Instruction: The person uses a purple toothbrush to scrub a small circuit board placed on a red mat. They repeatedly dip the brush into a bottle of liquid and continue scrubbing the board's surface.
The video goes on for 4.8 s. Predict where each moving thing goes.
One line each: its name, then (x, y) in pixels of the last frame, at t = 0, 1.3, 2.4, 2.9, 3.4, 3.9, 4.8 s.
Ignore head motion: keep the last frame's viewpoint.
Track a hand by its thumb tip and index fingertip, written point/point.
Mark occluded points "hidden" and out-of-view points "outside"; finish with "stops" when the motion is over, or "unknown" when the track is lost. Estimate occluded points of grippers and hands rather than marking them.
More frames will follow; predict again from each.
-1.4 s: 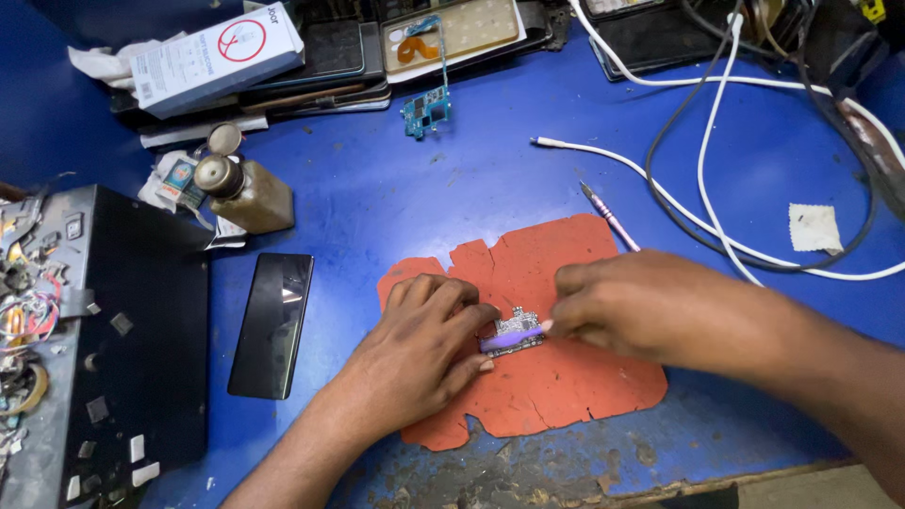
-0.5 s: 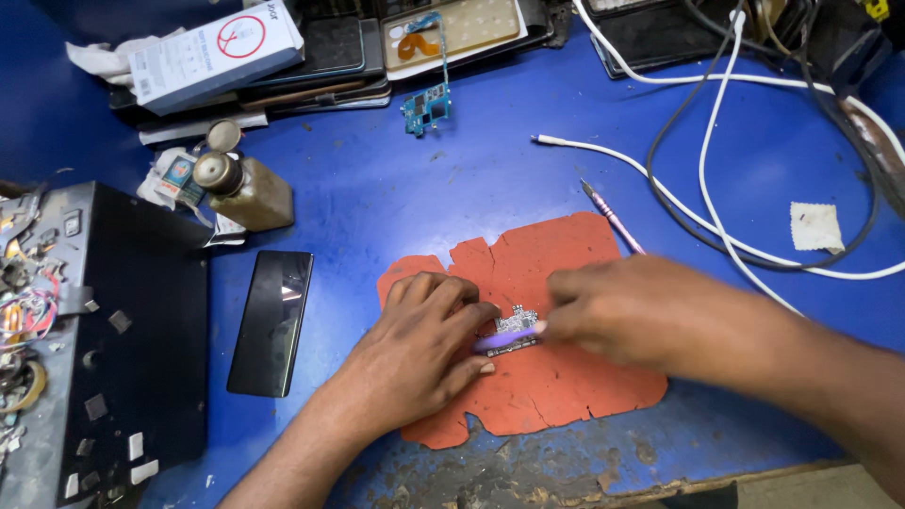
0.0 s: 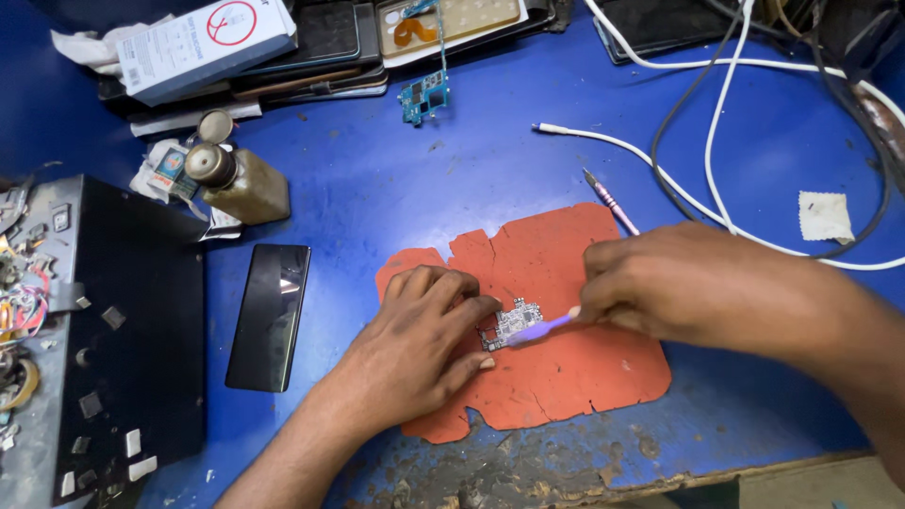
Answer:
purple toothbrush: (549, 325) (548, 305) (532, 307) (558, 299) (530, 311) (552, 298) (557, 298)
right hand: (599, 336)/(567, 328) (590, 315)/(561, 307) (598, 309)/(566, 298) (605, 307)/(580, 299) (602, 311)/(580, 300) (606, 303)/(575, 292) (599, 306)/(582, 296)

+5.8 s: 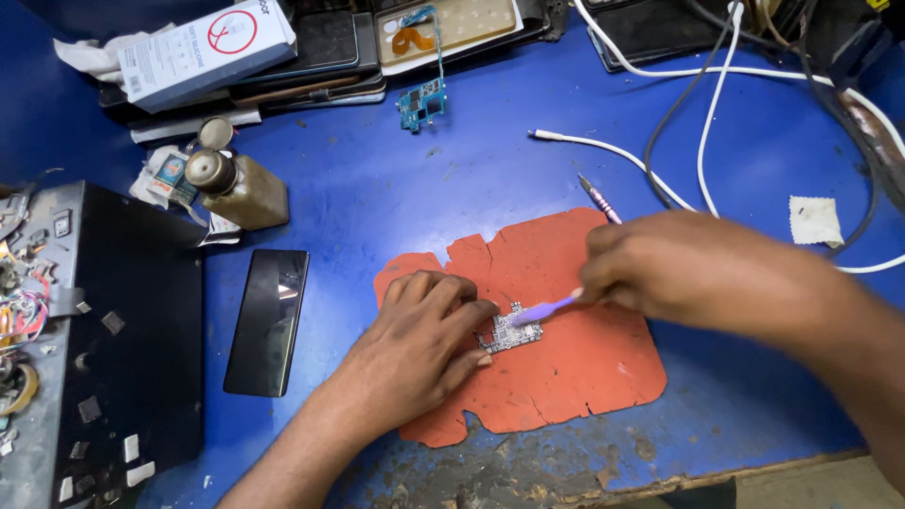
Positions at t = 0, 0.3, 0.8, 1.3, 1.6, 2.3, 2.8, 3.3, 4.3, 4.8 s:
purple toothbrush: (552, 307) (560, 310) (536, 327) (526, 335) (526, 327) (523, 317) (543, 308) (532, 316) (540, 312) (531, 312)
right hand: (600, 312)/(571, 305) (608, 317)/(582, 308) (599, 330)/(569, 322) (598, 334)/(572, 327) (591, 328)/(564, 317) (601, 321)/(577, 310) (591, 315)/(557, 305) (595, 318)/(566, 311) (602, 320)/(570, 309) (596, 314)/(568, 304)

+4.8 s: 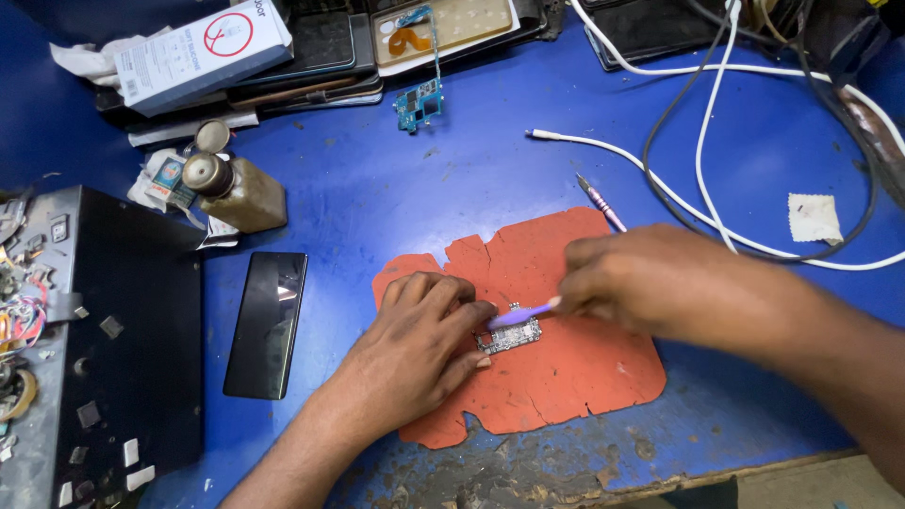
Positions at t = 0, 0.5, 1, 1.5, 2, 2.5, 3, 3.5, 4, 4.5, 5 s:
purple toothbrush: (530, 312) (546, 313) (517, 326) (547, 325) (514, 342) (548, 327) (516, 322) (546, 308) (519, 316) (545, 301) (532, 312)
left hand: (486, 368)/(490, 314) (484, 367)/(489, 313) (487, 366)/(491, 313) (486, 368)/(489, 312) (480, 371)/(490, 312) (467, 375)/(489, 313) (482, 362)/(492, 312) stops
right hand: (594, 314)/(567, 304) (588, 323)/(565, 316) (595, 330)/(573, 321) (591, 330)/(569, 325) (589, 345)/(565, 336) (591, 335)/(566, 328) (597, 326)/(570, 316) (588, 314)/(565, 308) (596, 317)/(558, 310) (596, 309)/(573, 301) (593, 315)/(563, 309)

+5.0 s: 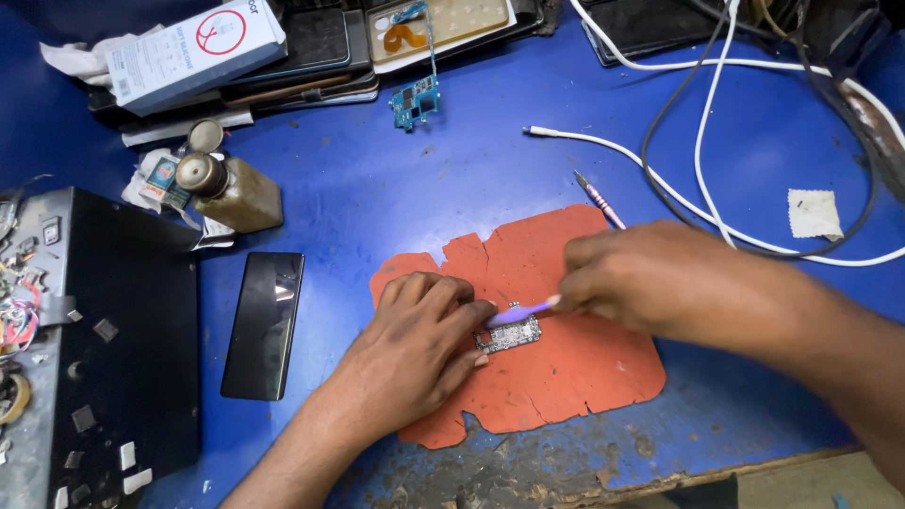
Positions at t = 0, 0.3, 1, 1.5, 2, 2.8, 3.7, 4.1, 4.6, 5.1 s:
purple toothbrush: (530, 311) (524, 311) (531, 312) (528, 310) (537, 312) (522, 315) (549, 305) (526, 321) (551, 317) (525, 331)
right hand: (592, 314)/(561, 307) (590, 315)/(561, 309) (584, 319)/(552, 310) (593, 312)/(560, 307) (585, 323)/(554, 314) (588, 321)/(560, 308) (602, 314)/(573, 302) (607, 319)/(578, 312) (587, 328)/(564, 321) (597, 332)/(571, 325)

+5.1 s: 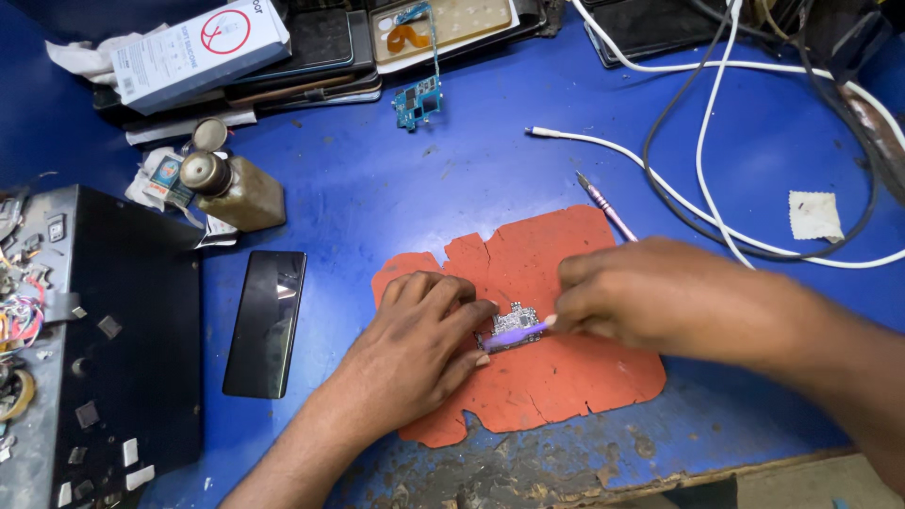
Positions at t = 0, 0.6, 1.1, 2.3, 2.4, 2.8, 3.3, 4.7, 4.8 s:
purple toothbrush: (526, 332) (558, 305) (559, 283) (545, 308) (545, 304) (542, 311) (548, 307) (546, 313) (532, 321)
left hand: (484, 363)/(490, 311) (481, 363)/(489, 309) (478, 365)/(481, 311) (245, 215)/(205, 179) (247, 219)/(200, 171) (247, 221)/(207, 178) stops
right hand: (598, 333)/(571, 327) (624, 300)/(594, 289) (594, 292)/(570, 264) (592, 305)/(563, 291) (597, 301)/(577, 293) (593, 321)/(561, 307) (586, 312)/(555, 301) (592, 321)/(562, 309) (596, 322)/(563, 313)

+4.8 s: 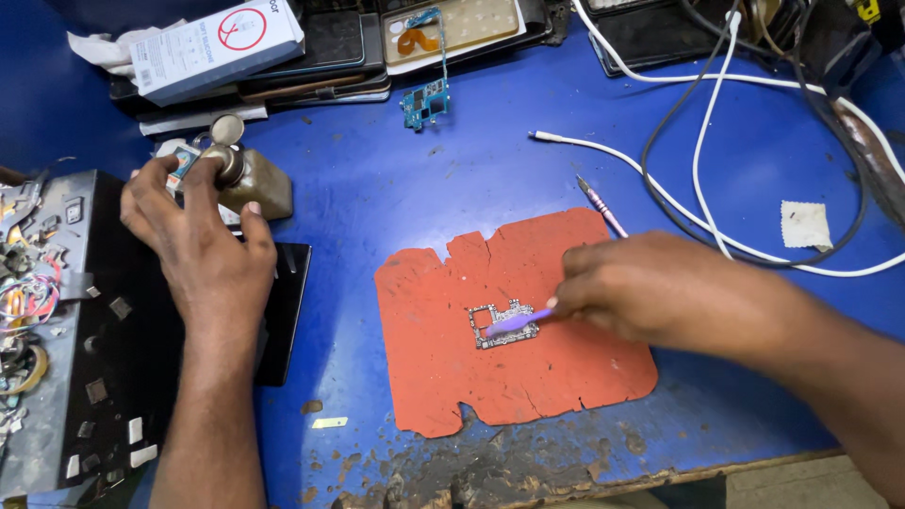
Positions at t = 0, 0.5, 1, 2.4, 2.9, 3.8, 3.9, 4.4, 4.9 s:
left hand: (253, 214)/(220, 172) (248, 221)/(219, 174) (243, 223)/(217, 171) (232, 231)/(216, 167) stops

